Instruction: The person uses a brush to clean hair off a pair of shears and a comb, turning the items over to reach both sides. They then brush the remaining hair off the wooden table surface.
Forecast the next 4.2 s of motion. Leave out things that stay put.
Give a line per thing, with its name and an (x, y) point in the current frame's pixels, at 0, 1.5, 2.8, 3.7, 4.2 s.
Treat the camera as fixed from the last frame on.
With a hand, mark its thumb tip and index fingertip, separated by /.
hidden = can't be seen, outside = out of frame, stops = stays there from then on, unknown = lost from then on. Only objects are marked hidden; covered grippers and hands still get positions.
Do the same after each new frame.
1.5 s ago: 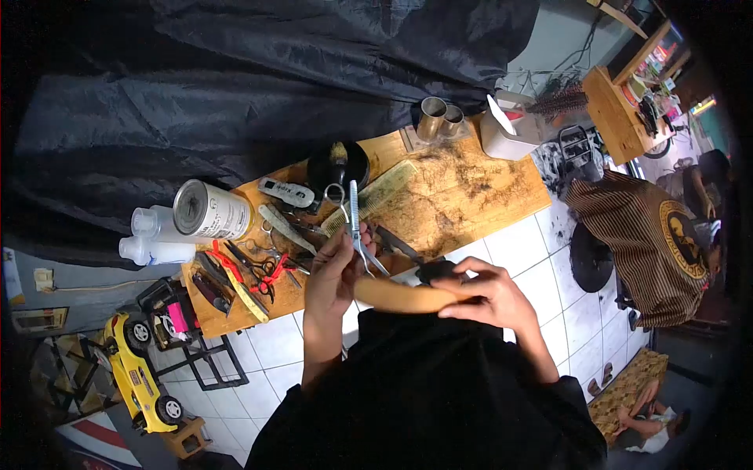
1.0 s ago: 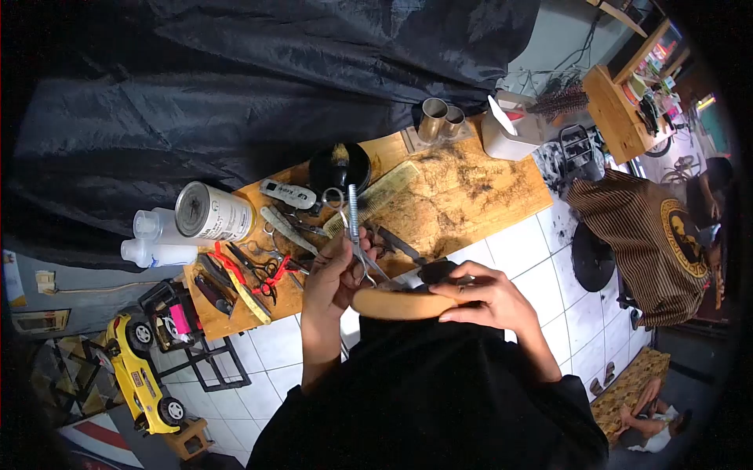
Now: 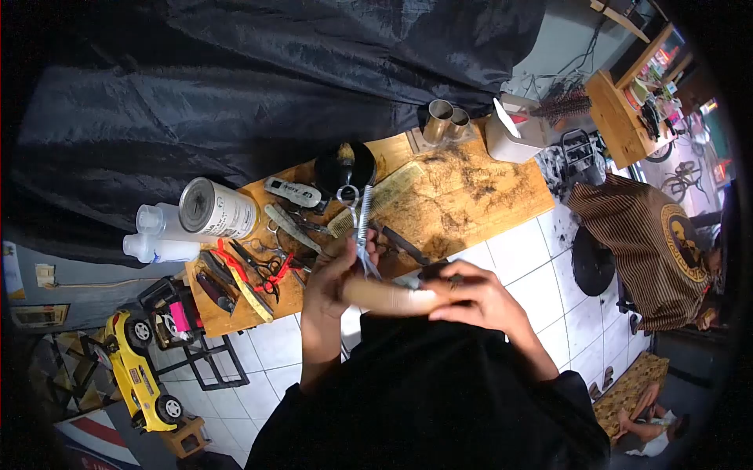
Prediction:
silver thinning shears: (361, 243) (392, 265) (389, 254) (366, 260) (368, 221)
wooden brush with brown bristles: (408, 301) (439, 218) (437, 219) (419, 257) (418, 269)
left hand: (350, 245)/(361, 233) (378, 260)/(387, 245) (374, 239)/(397, 235) (346, 233)/(372, 227) (350, 238)/(377, 228)
right hand: (437, 315)/(431, 284) (456, 262)/(463, 225) (454, 260)/(462, 226) (442, 289)/(444, 254) (441, 296)/(441, 261)

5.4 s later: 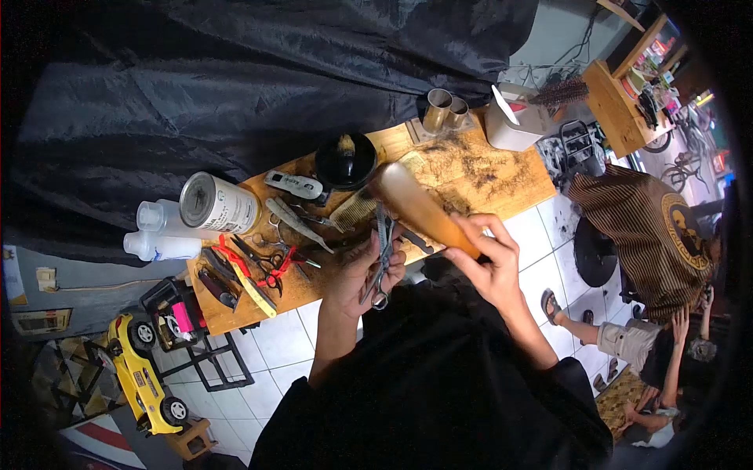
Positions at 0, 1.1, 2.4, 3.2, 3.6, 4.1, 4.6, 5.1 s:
silver thinning shears: (384, 254) (376, 259) (394, 256) (393, 245) (402, 257) (395, 239) (404, 243) (372, 270)
wooden brush with brown bristles: (429, 216) (417, 242) (457, 192) (424, 274) (432, 233) (471, 183) (465, 192) (465, 192)
left hand: (368, 235)/(390, 227) (359, 233)/(383, 225) (360, 224)/(403, 222) (332, 213)/(396, 211) (339, 214)/(396, 207) (386, 231)/(390, 216) (393, 234)/(406, 218) (365, 279)/(384, 262)
right hand: (446, 260)/(454, 223) (438, 281)/(442, 246) (471, 234)/(480, 201) (454, 294)/(448, 264) (459, 272)/(460, 241) (493, 229)/(489, 194) (441, 262)/(447, 224) (382, 313)/(398, 247)

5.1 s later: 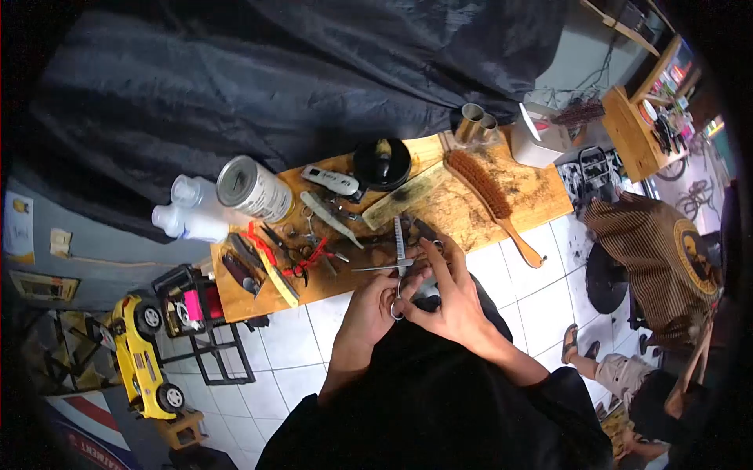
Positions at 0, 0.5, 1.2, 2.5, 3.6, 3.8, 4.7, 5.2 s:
silver thinning shears: (402, 263) (362, 288) (344, 309) (353, 358) (375, 310) (383, 299) (437, 250) (466, 223)
left hand: (396, 271)/(414, 257) (355, 297)/(371, 291) (246, 314)/(290, 262) (283, 264)/(358, 256) (308, 248)/(370, 241) (324, 275)/(346, 257) (397, 271)/(388, 247) (477, 235)/(469, 208)
right hand: (409, 305)/(429, 242) (383, 324)/(378, 294) (369, 312)/(362, 292) (401, 392)/(335, 386) (396, 365)/(376, 346) (412, 348)/(378, 338) (451, 268)/(460, 227) (492, 242)/(499, 207)

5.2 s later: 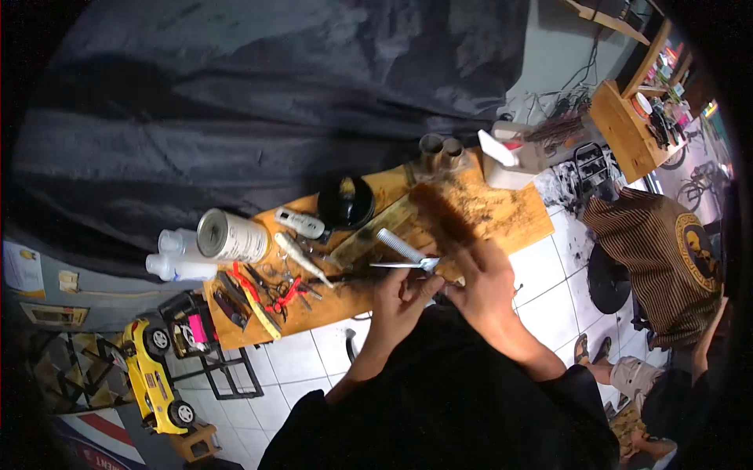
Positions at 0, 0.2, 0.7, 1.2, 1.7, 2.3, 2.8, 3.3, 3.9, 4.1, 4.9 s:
silver thinning shears: (426, 263) (441, 253) (455, 202) (429, 168) (419, 135) stops
wooden brush with brown bristles: (451, 226) (451, 226) (451, 226) (451, 226) (451, 226) (438, 220) (435, 239) (362, 308) (415, 264) (455, 248) (491, 228)
large cream comb: (374, 233) (374, 233) (374, 233) (374, 233) (374, 233) (374, 233) (371, 237) (399, 276) (401, 274) (396, 275) (423, 267)
left hand: (432, 280)/(425, 251) (454, 257)/(452, 242) (445, 179)/(455, 188) (419, 162)/(433, 163) (435, 212)/(434, 207) (353, 267)/(335, 240) (358, 270)/(344, 249) (355, 294)/(364, 285) (363, 287)/(375, 278) (362, 292)/(372, 281) (378, 290)/(388, 282)
right hand: (451, 283)/(456, 249) (463, 268)/(471, 251) (495, 236)/(486, 208) (462, 179)/(450, 147) (467, 237)/(476, 212) (464, 262)/(468, 237) (439, 287)/(449, 264) (394, 343)/(382, 314) (453, 312)/(446, 285) (475, 294)/(468, 278) (507, 282)/(508, 258)

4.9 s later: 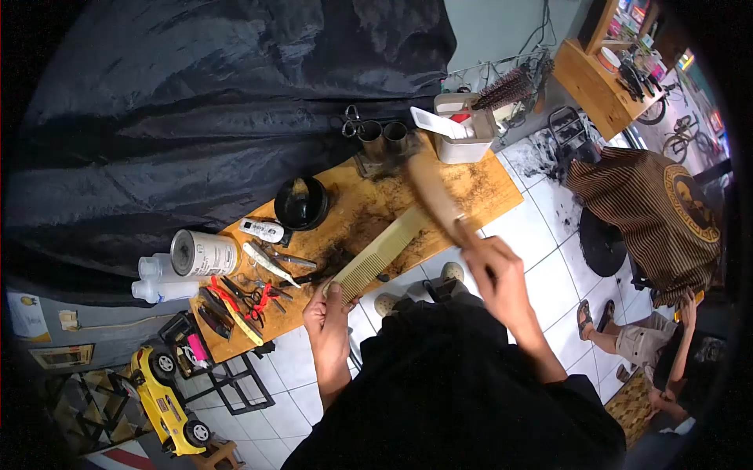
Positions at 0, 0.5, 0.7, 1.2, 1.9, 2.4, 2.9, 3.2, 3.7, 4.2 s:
wooden brush with brown bristles: (442, 206) (474, 201) (387, 256) (423, 222) (460, 210) (487, 222) (410, 279) (448, 198) (448, 200) (446, 206)
large cream comb: (376, 256) (372, 257) (390, 257) (380, 269) (419, 273) (435, 240) (384, 262) (393, 284) (383, 285) (384, 279)
left hand: (332, 286)/(344, 276) (325, 292)/(334, 279) (343, 287)/(351, 276) (343, 287)/(354, 276) (364, 264)/(374, 255) (379, 249)/(376, 230) (361, 250)/(399, 238) (376, 265)/(406, 263) (367, 271)/(400, 270) (367, 260)/(399, 260)
right hand: (467, 260)/(464, 235) (488, 251)/(488, 221) (437, 294)/(425, 269) (461, 272)/(452, 261) (480, 256)/(475, 271) (493, 253)/(479, 269) (451, 307)/(445, 278) (472, 244)/(471, 220) (470, 241)/(471, 221) (466, 246)/(469, 224)

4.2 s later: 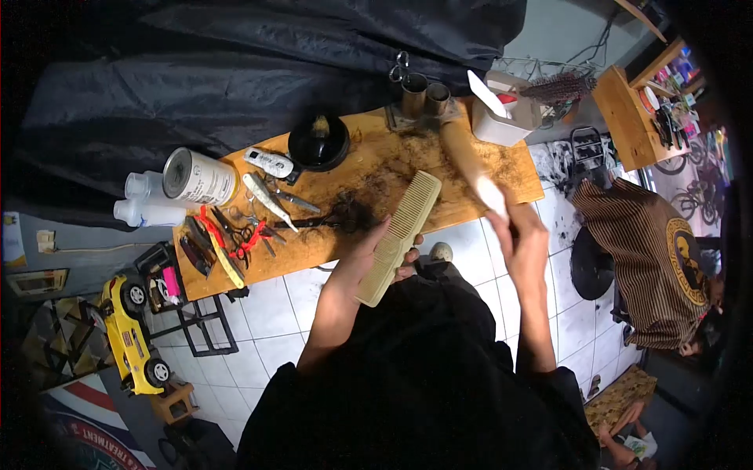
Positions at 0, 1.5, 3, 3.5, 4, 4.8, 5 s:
wooden brush with brown bristles: (479, 179) (423, 251) (379, 318) (385, 316) (428, 264) (410, 258) (470, 175)
large cream comb: (398, 239) (408, 226) (394, 235) (397, 233) (399, 225) (396, 228) (379, 228)
left hand: (383, 214)/(416, 223) (381, 211)/(415, 224) (376, 216)/(407, 222) (383, 216)/(417, 226) (383, 214)/(408, 217) (384, 223)/(407, 203) (361, 214)/(390, 196)
right hand: (489, 225)/(496, 203) (459, 278)/(461, 246) (424, 320)/(420, 292) (431, 320)/(428, 292) (458, 291)/(460, 258) (446, 283)/(447, 259) (478, 220)/(493, 188)

